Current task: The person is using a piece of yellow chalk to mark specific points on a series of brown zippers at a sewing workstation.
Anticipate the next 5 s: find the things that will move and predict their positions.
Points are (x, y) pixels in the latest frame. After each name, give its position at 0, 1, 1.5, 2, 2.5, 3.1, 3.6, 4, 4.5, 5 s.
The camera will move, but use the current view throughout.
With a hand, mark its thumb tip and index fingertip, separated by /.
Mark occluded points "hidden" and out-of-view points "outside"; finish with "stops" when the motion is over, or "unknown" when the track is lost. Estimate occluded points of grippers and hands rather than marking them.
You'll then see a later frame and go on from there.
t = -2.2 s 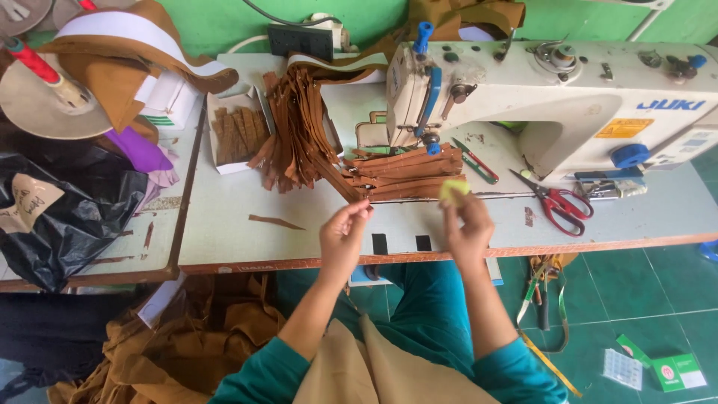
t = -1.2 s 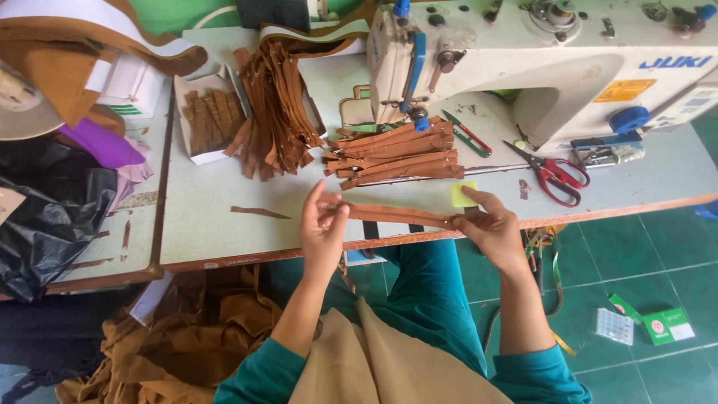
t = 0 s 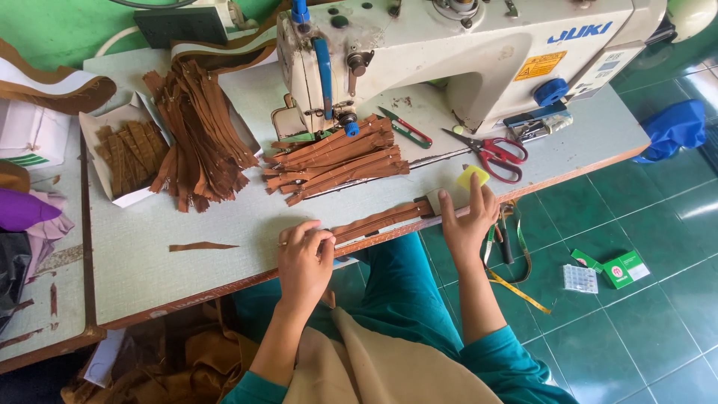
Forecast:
yellow tailor's chalk: (472, 178) (458, 185) (457, 185) (442, 197) (423, 199) (424, 195) (421, 206) (410, 208) (397, 209) (384, 211)
left hand: (331, 239)/(330, 238) (322, 243)/(323, 237) (396, 227)/(403, 217) (408, 226)/(414, 212) (411, 225)/(416, 210) (407, 227)/(414, 210) (408, 227)/(416, 210) (410, 226)/(414, 210) (373, 240)/(377, 228) (371, 240)/(377, 229)
right hand: (442, 194)/(475, 175) (421, 206)/(462, 180) (419, 205)/(461, 179) (445, 200)/(447, 194) (425, 202)/(421, 186) (429, 199)/(424, 182) (425, 213)/(420, 197) (442, 225)/(427, 207) (442, 227)/(425, 207) (387, 213)/(384, 197)

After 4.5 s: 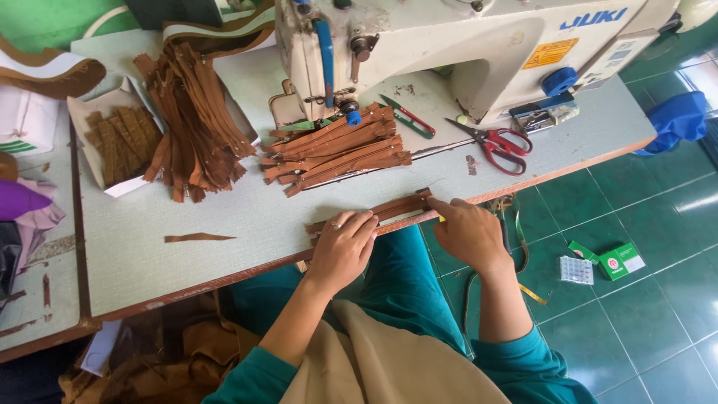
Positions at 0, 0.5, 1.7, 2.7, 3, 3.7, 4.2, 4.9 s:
yellow tailor's chalk: (401, 203) (387, 205) (391, 220) (376, 208) (367, 211) (372, 221) stops
left hand: (375, 234)/(379, 221) (373, 234)/(380, 222) (371, 237)/(380, 222) (359, 238)/(361, 225) (358, 238)/(360, 225) (359, 238)/(361, 225) (359, 239)/(360, 222) (326, 234)/(325, 232)
right hand: (446, 222)/(428, 201) (390, 206)/(388, 190) (391, 221)/(388, 209) (375, 210)/(375, 192) (369, 212)/(367, 200) (373, 220)/(372, 209) (391, 247)/(375, 223) (374, 224)/(364, 205)

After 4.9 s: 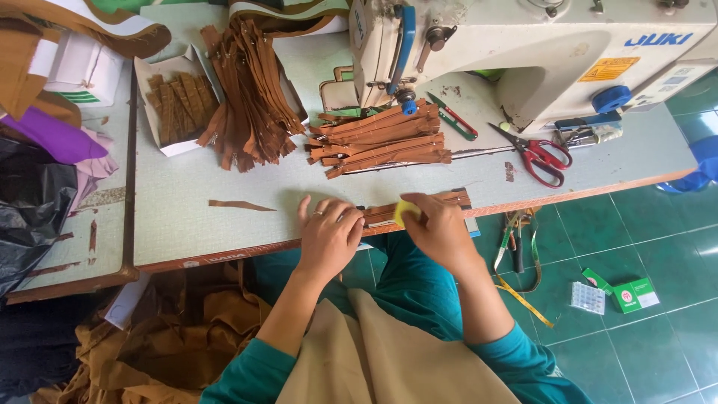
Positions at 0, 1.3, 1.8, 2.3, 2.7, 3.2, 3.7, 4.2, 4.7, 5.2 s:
yellow tailor's chalk: (405, 212) (378, 217) (475, 181) (484, 180) (491, 174) (489, 171) (489, 171) (494, 176) (497, 176) (472, 191)
left hand: (361, 218)/(359, 217) (360, 217)/(363, 215) (364, 229)/(362, 219) (367, 210)/(362, 202) (363, 211)/(359, 202) (360, 211)/(357, 199) (461, 229)/(461, 206) (458, 228)/(458, 207) stops
right hand: (410, 215)/(401, 195) (379, 217)/(378, 203) (457, 208)/(466, 183) (473, 198)/(478, 180) (466, 196)/(484, 174) (464, 193)/(483, 172) (463, 192)/(483, 171) (471, 196)/(488, 177) (472, 196)/(491, 176) (472, 199)/(477, 178)

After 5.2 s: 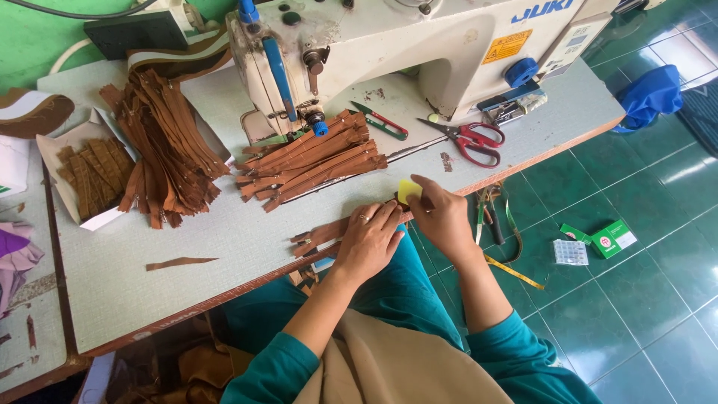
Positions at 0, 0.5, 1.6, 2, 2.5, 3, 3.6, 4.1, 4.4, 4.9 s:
yellow tailor's chalk: (408, 191) (400, 187) hidden hidden (379, 214) (367, 225) (359, 213) (371, 200) (380, 208) (352, 212)
left hand: (402, 231)/(400, 211) (400, 231)/(401, 212) (401, 233)/(401, 211) (358, 245)/(356, 226) (353, 246)/(355, 226) (354, 246)/(356, 228) (353, 246)/(356, 230) (352, 246)/(358, 225) (346, 253)/(342, 231) (341, 251)/(339, 230)
right hand: (410, 198)/(410, 177) (404, 193)/(402, 178) (423, 224)/(406, 203) (427, 224)/(407, 202) (378, 219)/(375, 196) (367, 227)/(362, 211) (361, 216)/(357, 199) (377, 209)/(364, 197) (384, 219)/(370, 215) (353, 217)/(351, 197)

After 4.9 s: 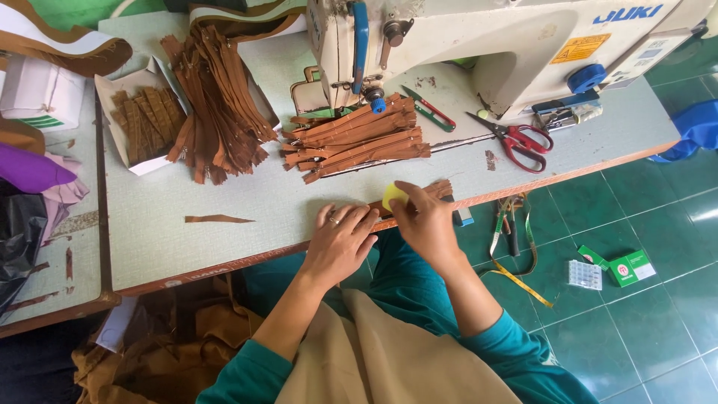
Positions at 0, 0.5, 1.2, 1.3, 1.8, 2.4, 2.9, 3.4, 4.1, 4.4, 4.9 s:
yellow tailor's chalk: (394, 198) (380, 194) (397, 207) (417, 187) (419, 185) (371, 202) (354, 204) (358, 214) (423, 174) (427, 167) (427, 160)
brown zipper: (386, 206) (385, 206) (385, 205) (386, 206) (387, 207) (386, 206) (387, 205) (386, 205) (374, 164) (366, 173) (370, 189)
left hand: (375, 234)/(377, 213) (374, 233)/(377, 216) (375, 232)/(378, 213) (375, 233)/(378, 214) (338, 224)/(341, 210) (342, 219)/(342, 217) (344, 216)/(343, 217) (345, 218)/(343, 218) (333, 167)/(332, 168) (331, 185)/(334, 186) (334, 202)/(331, 203)
right hand: (393, 203)/(395, 182) (383, 201)/(384, 186) (398, 211)/(397, 195) (419, 192)/(419, 172) (422, 190)/(423, 173) (370, 204)/(370, 185) (357, 207)/(355, 191) (361, 217)/(359, 202) (425, 183)/(414, 177) (430, 174)/(423, 167) (414, 172)/(421, 155)

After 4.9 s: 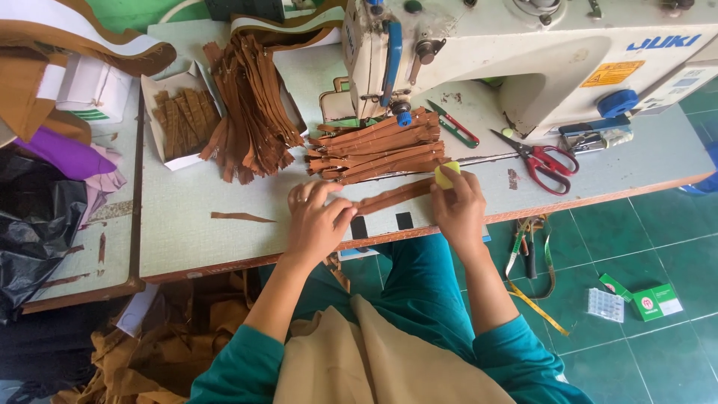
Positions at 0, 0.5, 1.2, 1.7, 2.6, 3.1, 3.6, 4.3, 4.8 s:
yellow tailor's chalk: (447, 174) (436, 160) (436, 164) (398, 188) (471, 188) (500, 194) (499, 193) (514, 196) (474, 206)
brown zipper: (387, 199) (384, 182) (390, 184) stops
brown zipper: hidden hidden (230, 130) (299, 172) (403, 217) (409, 221) (405, 221) (411, 218) (401, 222)
left hand: (352, 209)/(348, 209) (342, 184)/(338, 184) (243, 169)/(231, 145) (340, 200)/(344, 186) (367, 228)/(371, 216) (365, 233)/(366, 225) (360, 232)/(362, 229) (402, 229)/(409, 215) (447, 233)/(458, 213)
right hand: (433, 185)/(441, 169) (425, 170)/(432, 153) (428, 172)/(430, 160) (387, 202)/(394, 182) (468, 209)/(467, 181) (478, 206)/(498, 187) (465, 205)/(500, 187) (491, 202)/(515, 189) (476, 210)/(477, 192)

